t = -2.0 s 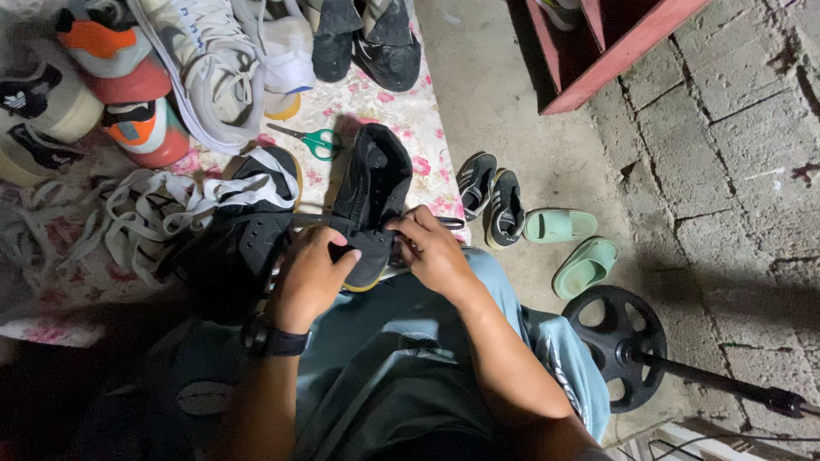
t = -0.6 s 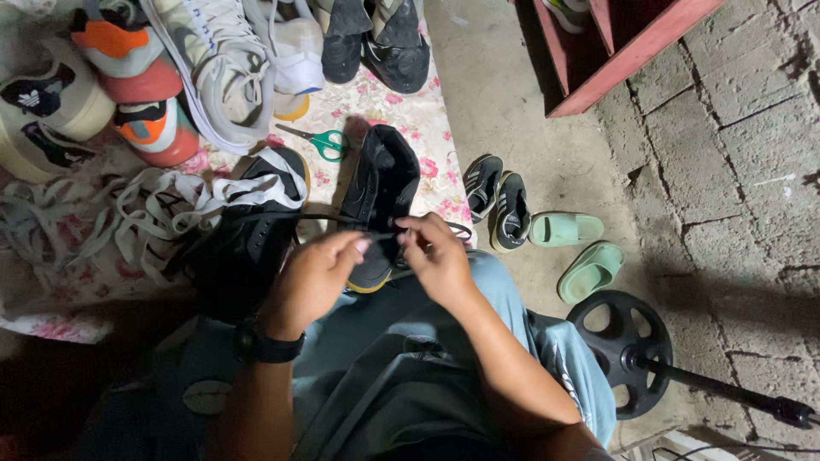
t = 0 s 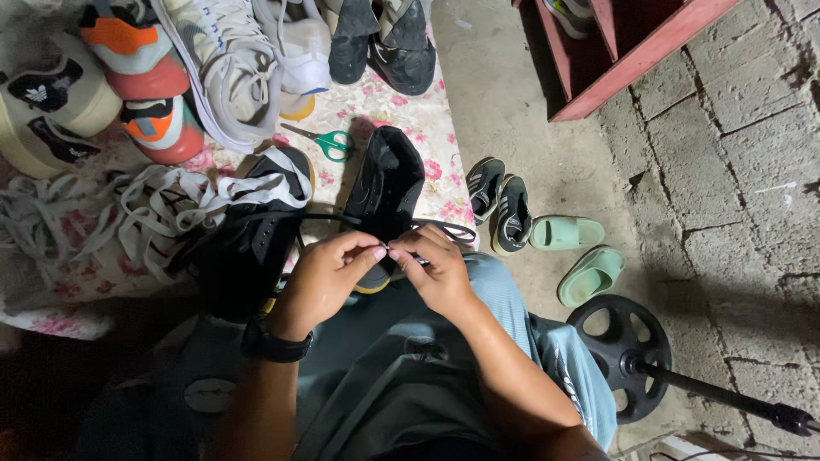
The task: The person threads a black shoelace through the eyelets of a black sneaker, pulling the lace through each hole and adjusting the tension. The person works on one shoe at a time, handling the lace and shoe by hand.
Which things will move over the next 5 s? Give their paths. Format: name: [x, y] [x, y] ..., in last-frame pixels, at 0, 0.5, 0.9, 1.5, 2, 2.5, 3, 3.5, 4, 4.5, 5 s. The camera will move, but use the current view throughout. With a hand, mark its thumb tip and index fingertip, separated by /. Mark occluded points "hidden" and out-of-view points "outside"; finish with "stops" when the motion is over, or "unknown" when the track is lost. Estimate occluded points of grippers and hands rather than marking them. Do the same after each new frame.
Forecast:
black shoelace: [387, 247] [395, 246] [429, 222] [455, 234] [483, 247] [380, 223] [375, 225] [370, 224] stops
left hand: [381, 253]/[380, 249] [389, 248]/[388, 237] [383, 232]/[382, 215] [383, 243]/[382, 228] [354, 211]/[354, 202] [374, 223]/[359, 208] [369, 230]/[357, 214] [368, 230]/[359, 212] [359, 223]/[358, 213] stops
right hand: [393, 254]/[394, 246] [395, 253]/[396, 247] [458, 200]/[457, 199] unknown

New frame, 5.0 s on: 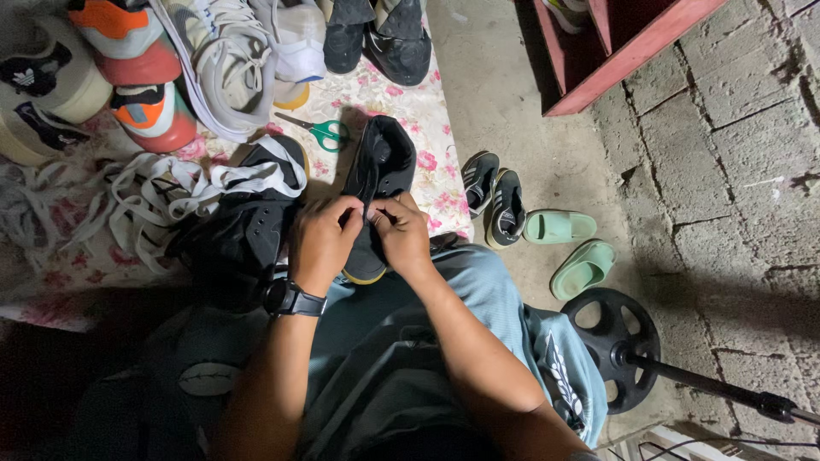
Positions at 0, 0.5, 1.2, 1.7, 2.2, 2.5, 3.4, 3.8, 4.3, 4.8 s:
black shoelace: [365, 211] [366, 210] [367, 208] [366, 210] [353, 202] [323, 192] [338, 195] [376, 213] [359, 209] [341, 198]
left hand: [357, 211]/[356, 207] [359, 207]/[356, 203] [359, 205]/[359, 201] [358, 210]/[355, 207] [334, 194]/[329, 190] [211, 165]/[215, 168] [290, 183]/[289, 163] [353, 212]/[351, 198] [321, 188]/[314, 184] [280, 172]/[277, 167]
right hand: [371, 213]/[372, 206] [372, 211]/[373, 206] [371, 209]/[374, 207] [376, 207]/[377, 203] [379, 218]/[378, 207] [383, 229]/[387, 215] [393, 241]/[398, 222] [405, 221]/[399, 210] [409, 221]/[404, 209] [393, 231]/[390, 215]

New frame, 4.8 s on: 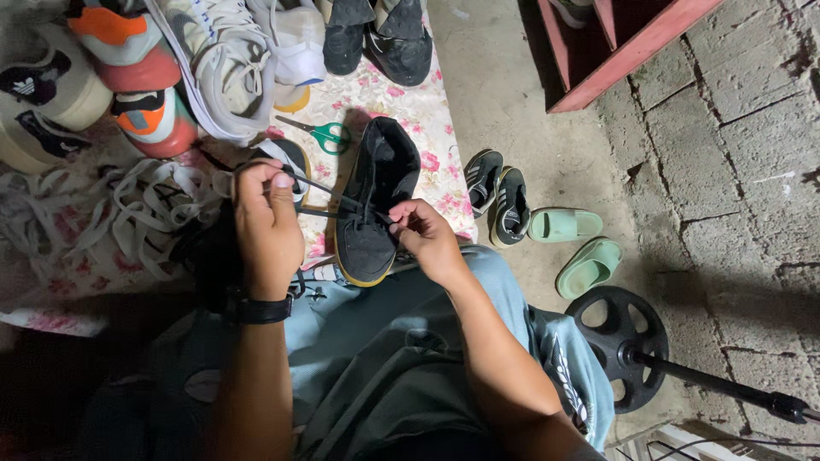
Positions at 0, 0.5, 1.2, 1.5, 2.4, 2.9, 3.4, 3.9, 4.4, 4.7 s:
black shoelace: [343, 200] [343, 200] [358, 213] [366, 210] [378, 210] [378, 214] [370, 212] [371, 213] [329, 198] [369, 213]
left hand: [281, 176]/[278, 171] [261, 172]/[260, 166] [344, 208]/[338, 196] [339, 213]/[338, 198] [359, 210]/[353, 207] [354, 209]/[349, 207] [349, 210]/[349, 199] [353, 207]/[342, 203] [224, 179]/[196, 163] [345, 218]/[343, 195]

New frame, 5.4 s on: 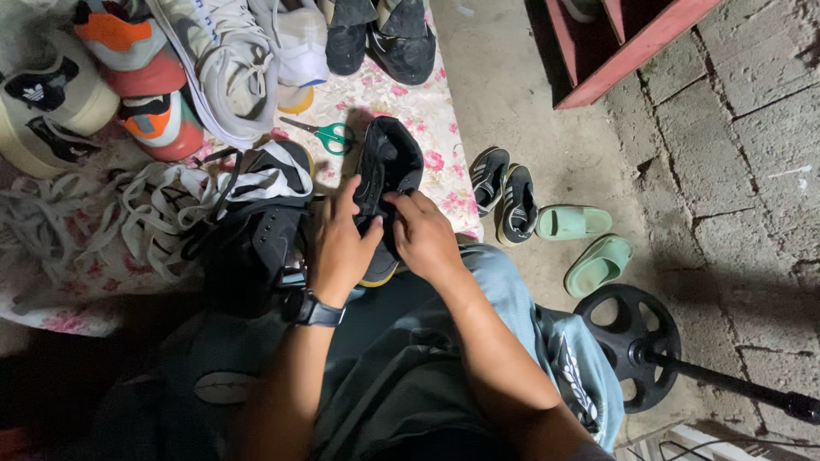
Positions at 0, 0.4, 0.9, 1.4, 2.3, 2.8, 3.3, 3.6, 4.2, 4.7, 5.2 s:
black sneaker with gum sole: [383, 195] [383, 197] [377, 199] [378, 204] [378, 204] [378, 204] [378, 204] [374, 212] [364, 169] [375, 165] [376, 168]
black shoelace: [315, 200] [315, 200] [315, 200] [317, 267] [383, 267] [392, 236] [360, 228] [348, 210] [369, 175] [385, 174] [393, 177]
left hand: [379, 222]/[357, 174] [368, 217]/[345, 171] [328, 217]/[322, 185] [375, 343]/[372, 328] [385, 265]/[372, 273] [390, 241]/[389, 219] [343, 187]/[350, 177] [346, 149]/[354, 145] [364, 176]/[366, 169] [372, 181]/[373, 173] [374, 184]/[375, 178]
right hand: [397, 220]/[386, 194] [400, 215]/[396, 201] [409, 213]/[400, 190] [352, 282]/[336, 269] [506, 185]/[497, 177] [397, 237]/[406, 210] [401, 199]/[406, 172] [390, 211]/[421, 166] [425, 173]/[418, 158] [407, 192]/[402, 176] [398, 192]/[399, 177]

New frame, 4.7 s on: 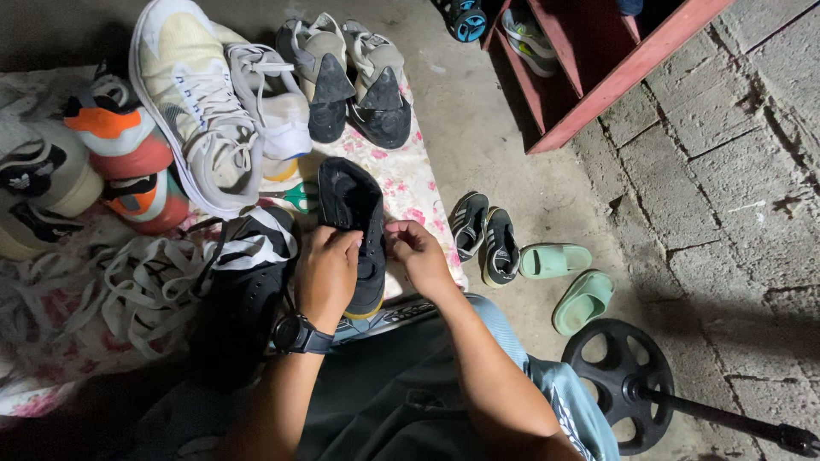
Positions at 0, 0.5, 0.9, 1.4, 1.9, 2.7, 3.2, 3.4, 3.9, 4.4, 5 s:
black shoelace: [368, 239] [373, 240] [372, 241] [370, 239] [368, 239] [367, 238] [369, 238] [375, 236] [429, 222] [444, 235] [386, 237]
left hand: [358, 241]/[358, 233] [360, 243]/[361, 236] [362, 242]/[363, 235] [361, 239]/[364, 229] [355, 237]/[350, 220] [356, 238]/[356, 223] [357, 240]/[356, 225] [359, 244]/[357, 224] [327, 242]/[330, 222] [360, 271]/[352, 245] [361, 268]/[350, 237]
right hand: [394, 245]/[388, 229] [384, 246]/[385, 231] [381, 246]/[385, 228] [376, 245]/[380, 234] [374, 245]/[378, 234] [374, 245]/[377, 235] [376, 243]/[379, 235] [382, 240]/[387, 235] [547, 198]/[532, 188] [604, 215]/[593, 218] [407, 228]/[405, 220]

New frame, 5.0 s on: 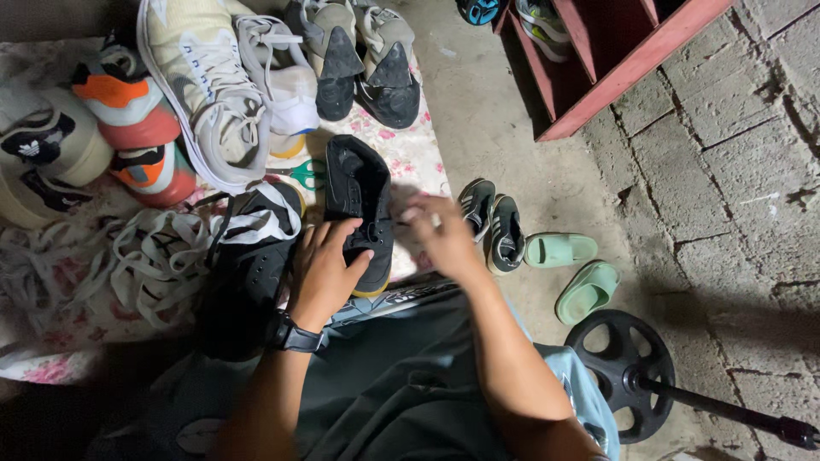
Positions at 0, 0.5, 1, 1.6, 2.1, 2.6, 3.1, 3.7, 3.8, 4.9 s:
black shoelace: [395, 223] [400, 212] [399, 214] [387, 223] [375, 225] stops
left hand: [369, 252]/[359, 221] [369, 252]/[358, 221] [358, 236]/[359, 226] [371, 230]/[368, 226] [358, 232]/[354, 229] [371, 236]/[363, 226] [348, 224]/[352, 217] [371, 227]/[370, 212] [367, 227]/[366, 212] [352, 239]/[348, 234]
right hand: [416, 214]/[414, 206] [428, 212]/[423, 213] [442, 204]/[437, 208] [400, 218]/[397, 220] [391, 225]/[391, 223] [396, 219]/[395, 217] [405, 224]/[403, 219] stops

